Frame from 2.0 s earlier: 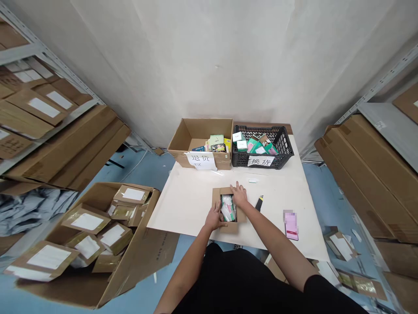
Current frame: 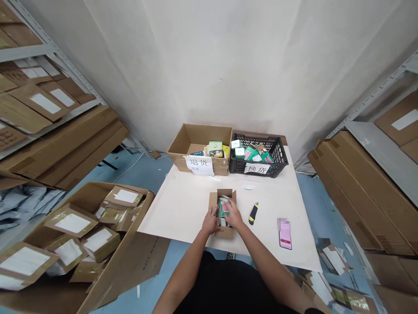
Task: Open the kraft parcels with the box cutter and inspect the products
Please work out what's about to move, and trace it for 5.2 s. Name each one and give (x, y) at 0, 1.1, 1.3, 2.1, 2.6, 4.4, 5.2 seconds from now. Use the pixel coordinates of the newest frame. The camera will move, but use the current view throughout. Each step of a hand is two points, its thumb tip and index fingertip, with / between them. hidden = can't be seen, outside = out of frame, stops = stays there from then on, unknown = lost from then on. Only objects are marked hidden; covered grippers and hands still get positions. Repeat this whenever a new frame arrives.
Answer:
kraft box with white paper filler: (223, 212) (222, 211) (223, 212) (205, 195) (195, 196) (193, 194) (193, 194)
green product carton: (224, 209) (221, 202) (221, 200) (218, 187) (213, 204) hidden (215, 205)
light blue can: hidden hidden hidden hidden hidden (217, 181) (216, 164)
left hand: (224, 233)/(218, 228) (221, 231)/(218, 228) (221, 228)/(219, 226) (197, 208)/(195, 208) (188, 203)/(192, 200) unknown
right hand: (227, 213)/(223, 203) (221, 206)/(221, 196) (222, 204)/(220, 194) (227, 192)/(229, 183) (217, 204)/(220, 194) (219, 174)/(226, 171) (206, 179)/(224, 158)

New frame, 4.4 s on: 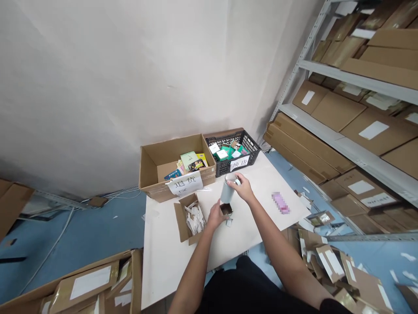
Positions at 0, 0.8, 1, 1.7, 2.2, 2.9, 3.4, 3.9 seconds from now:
light blue can: (228, 189) (225, 173) (226, 171) (237, 171) (236, 170) (236, 174) (228, 181) (225, 202)
right hand: (228, 182)/(230, 176) (224, 192)/(225, 164) (228, 191)/(230, 160) (239, 188)/(242, 156) (238, 187)/(244, 157) (236, 188)/(243, 160) (231, 196)/(234, 171) (232, 208)/(232, 211)

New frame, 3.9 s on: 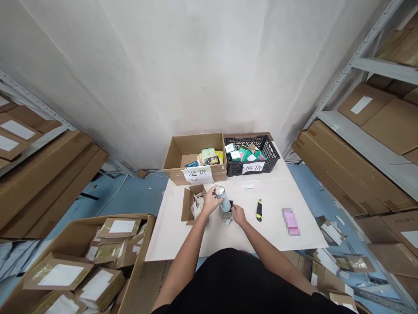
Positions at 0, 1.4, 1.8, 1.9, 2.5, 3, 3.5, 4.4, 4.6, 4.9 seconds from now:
kraft box with white paper filler: (195, 205) (195, 205) (195, 205) (195, 205) (195, 205) (195, 205) (195, 205) (212, 201) (239, 192) (319, 217)
green product carton: (226, 213) (225, 203) (231, 181) (233, 175) (260, 137) (259, 152) (262, 152) stops
left hand: (224, 198)/(220, 186) (223, 209)/(223, 198) (227, 185)/(228, 176) (230, 178)/(231, 169) (265, 139)/(261, 128) (253, 143)/(249, 129) (212, 179)/(208, 166) (206, 220)/(208, 218) (232, 213)/(234, 212) (309, 237)/(309, 238)
right hand: (231, 208)/(231, 211) (223, 207)/(226, 202) (231, 185)/(233, 179) (234, 178)/(236, 172) (268, 138)/(269, 130) (266, 147)/(268, 136) (221, 177)/(221, 166) (218, 219)/(216, 218) (245, 216)/(243, 216) (324, 251)/(320, 248)

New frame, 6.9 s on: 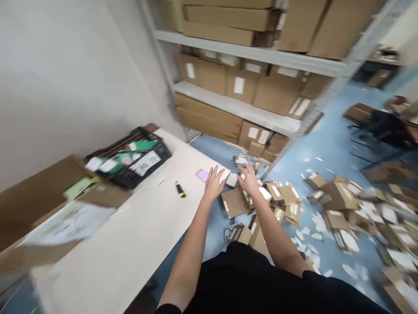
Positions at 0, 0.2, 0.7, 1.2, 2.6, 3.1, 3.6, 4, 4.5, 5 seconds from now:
taped kraft parcel: hidden hidden hidden hidden hidden hidden outside (86, 249) (122, 241) (129, 230)
left hand: (223, 181)/(224, 171) (175, 200)/(172, 189) outside outside unknown
right hand: (239, 175)/(238, 168) (195, 187)/(192, 179) (58, 293)/(46, 284) outside unknown

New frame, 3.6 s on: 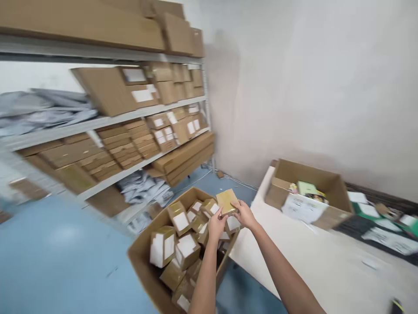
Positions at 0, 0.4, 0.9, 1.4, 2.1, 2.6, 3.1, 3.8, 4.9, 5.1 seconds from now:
taped kraft parcel: (228, 205) (316, 228) (318, 249) (323, 248) (320, 247) (323, 254) (331, 256) (328, 256) stops
black and yellow box cutter: (396, 307) (396, 307) (396, 307) (396, 307) (391, 301) (388, 297) (345, 247) (344, 273) (375, 293) (373, 296)
left hand: (227, 216)/(222, 206) (317, 237)/(311, 225) (321, 250)/(308, 235) (318, 261)/(308, 238) (312, 249)/(315, 228) (318, 259)/(315, 234) (323, 266)/(319, 238) (327, 269)/(321, 242) (336, 271)/(335, 257) (335, 271)/(334, 257)
right hand: (235, 215)/(231, 203) (319, 242)/(318, 229) (325, 255)/(330, 243) (329, 269)/(331, 253) (384, 284)/(388, 271) (382, 304)/(389, 298) (345, 252)/(341, 240) (345, 285)/(338, 271) (368, 276)/(366, 283) (361, 277)/(363, 288)

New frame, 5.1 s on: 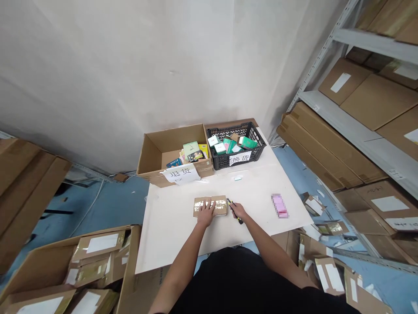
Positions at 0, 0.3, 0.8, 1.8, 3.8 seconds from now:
taped kraft parcel: (210, 206) (210, 207) (213, 206) (213, 203) (221, 203)
black and yellow box cutter: (234, 210) (234, 213) (233, 214) (231, 188) hidden
left hand: (216, 213)/(216, 201) (216, 213)/(215, 201) (211, 204)/(209, 196) (217, 214)/(212, 202) (219, 212)/(214, 205)
right hand: (229, 203)/(231, 209) (228, 205)/(230, 211) (227, 209)/(231, 213) (224, 193)/(231, 192) unknown

